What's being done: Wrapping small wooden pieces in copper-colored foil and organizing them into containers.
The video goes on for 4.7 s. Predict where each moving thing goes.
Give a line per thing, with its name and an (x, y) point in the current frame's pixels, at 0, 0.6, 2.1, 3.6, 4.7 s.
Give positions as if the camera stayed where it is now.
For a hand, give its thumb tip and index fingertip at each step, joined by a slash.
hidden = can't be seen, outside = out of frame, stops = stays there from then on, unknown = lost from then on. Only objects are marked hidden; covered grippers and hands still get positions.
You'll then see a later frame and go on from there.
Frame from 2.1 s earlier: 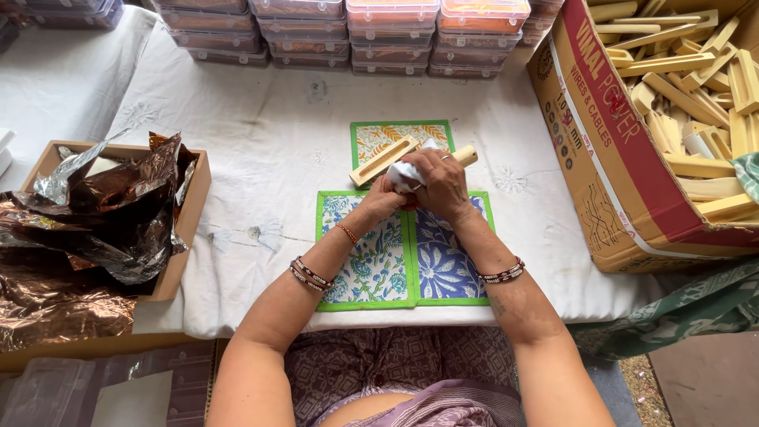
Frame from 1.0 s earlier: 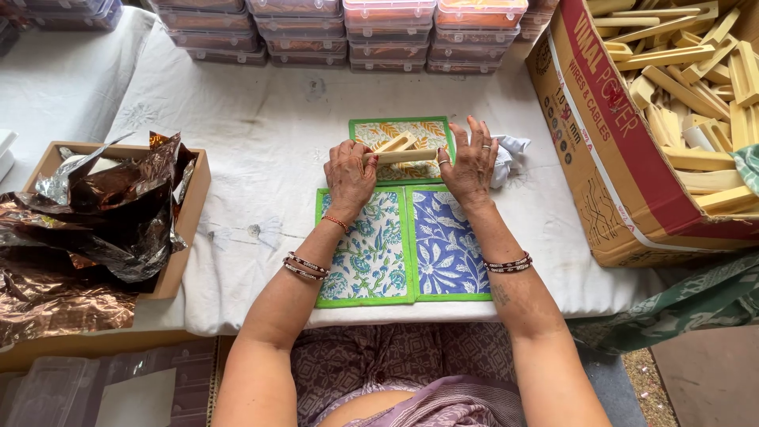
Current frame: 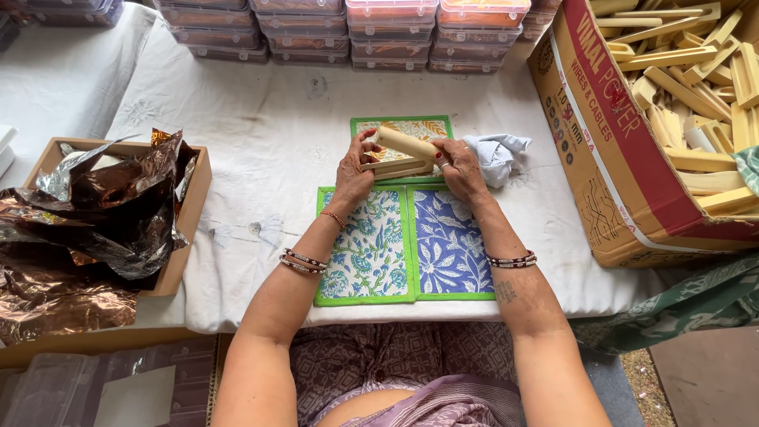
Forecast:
rounded pale wooden piece: (407, 144) (400, 170) (402, 162) stops
crumpled copper foil sheets: (85, 235) (85, 235) (85, 235) (52, 256) (39, 258)
left hand: (368, 172)/(375, 130) (397, 179)/(397, 152) (393, 160)/(399, 142) (141, 192)/(122, 174) (112, 196)/(122, 208)
right hand: (437, 153)/(433, 142) (406, 183)/(406, 151) (414, 171)/(408, 150) (416, 174)/(412, 153) (417, 174)/(414, 151)

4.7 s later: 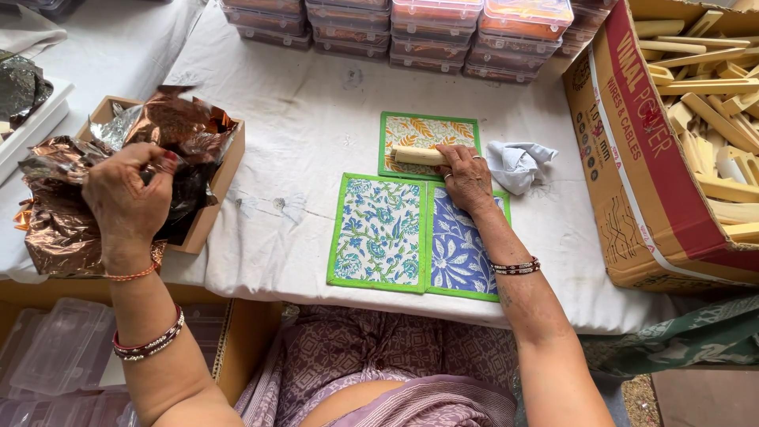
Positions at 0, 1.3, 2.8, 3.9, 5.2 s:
copper and silver foil sheet: hidden (369, 104) (398, 160) (396, 157) (397, 174)
copper and silver foil sheet: (184, 122) (242, 118) (241, 68) (206, 92) (218, 107)
crumpled copper foil sheets: (83, 196) (105, 185) stops
left hand: (154, 149)/(161, 161) (336, 90)/(344, 94) (332, 114)/(316, 85) (220, 130)/(213, 142) (216, 129)/(210, 101)

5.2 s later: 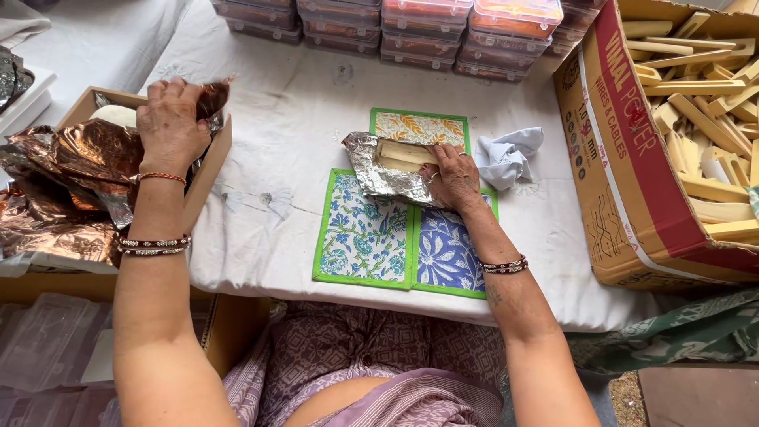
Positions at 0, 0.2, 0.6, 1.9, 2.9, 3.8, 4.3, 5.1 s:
copper and silver foil sheet: (389, 171) (389, 172) (391, 172) (393, 169) (394, 167) (390, 153) stops
copper and silver foil sheet: (206, 101) (189, 111) (203, 131) hidden hidden hidden hidden hidden
crumpled copper foil sheets: (71, 178) (71, 178) (71, 178) (140, 139) (90, 142) (73, 192) (65, 187) (63, 199)
left hand: (204, 123)/(199, 94) (214, 122)/(200, 129) (212, 144)/(198, 133) (243, 163)/(232, 121) (124, 137)/(156, 107) (147, 157)/(138, 159) (152, 156)/(69, 91) (146, 168)/(96, 111)

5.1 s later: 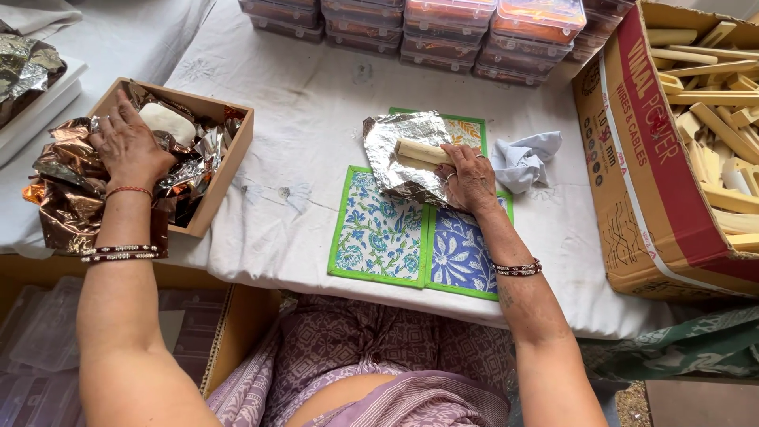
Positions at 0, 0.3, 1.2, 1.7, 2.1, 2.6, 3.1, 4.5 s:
copper and silver foil sheet: (407, 155) (408, 154) (409, 152) (409, 157) (408, 158) (408, 159) (409, 157) (439, 128)
crumpled copper foil sheets: (89, 184) (89, 183) (117, 184) stops
white stone: (166, 123) (166, 123) (181, 125) (153, 136) (157, 137) (156, 131) (147, 137) (147, 137)
left hand: (167, 159)/(124, 102) (177, 156)/(130, 112) (209, 144)/(185, 134) (170, 154)/(129, 118) (188, 168)/(118, 114) (166, 134)/(128, 113) (256, 127)/(219, 79) (388, 152)/(397, 130)

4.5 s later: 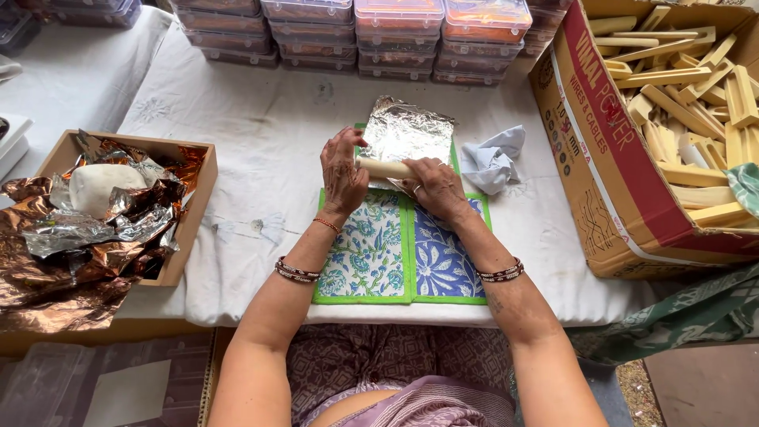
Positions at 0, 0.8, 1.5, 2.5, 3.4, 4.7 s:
copper and silver foil sheet: (406, 139) (409, 137) (405, 136) (408, 163) (400, 154) (404, 150)
left hand: (358, 168)/(364, 146) (391, 181)/(390, 172) (380, 181)/(386, 163) (389, 185)/(392, 164) (378, 178)/(386, 162) (384, 180)/(386, 156)
right hand: (406, 180)/(407, 156) (408, 183)/(408, 164) (416, 183)/(409, 164) (423, 168)/(426, 161) (413, 180)/(409, 161) (409, 180)/(406, 163)

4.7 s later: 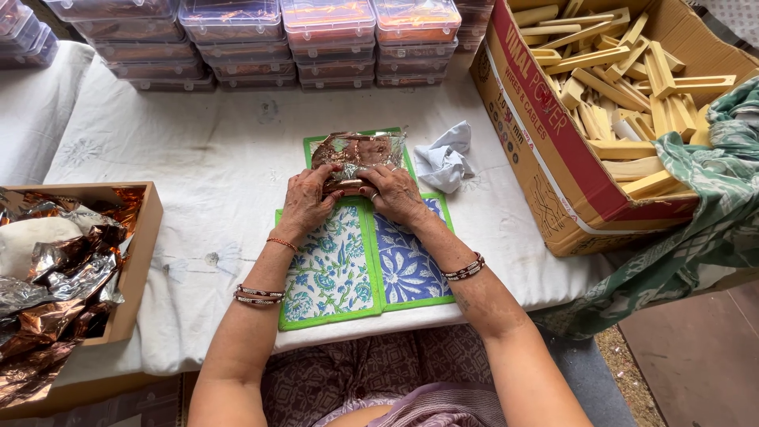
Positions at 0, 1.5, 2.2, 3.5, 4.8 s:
copper and silver foil sheet: (356, 161) (352, 172) (350, 179) stops

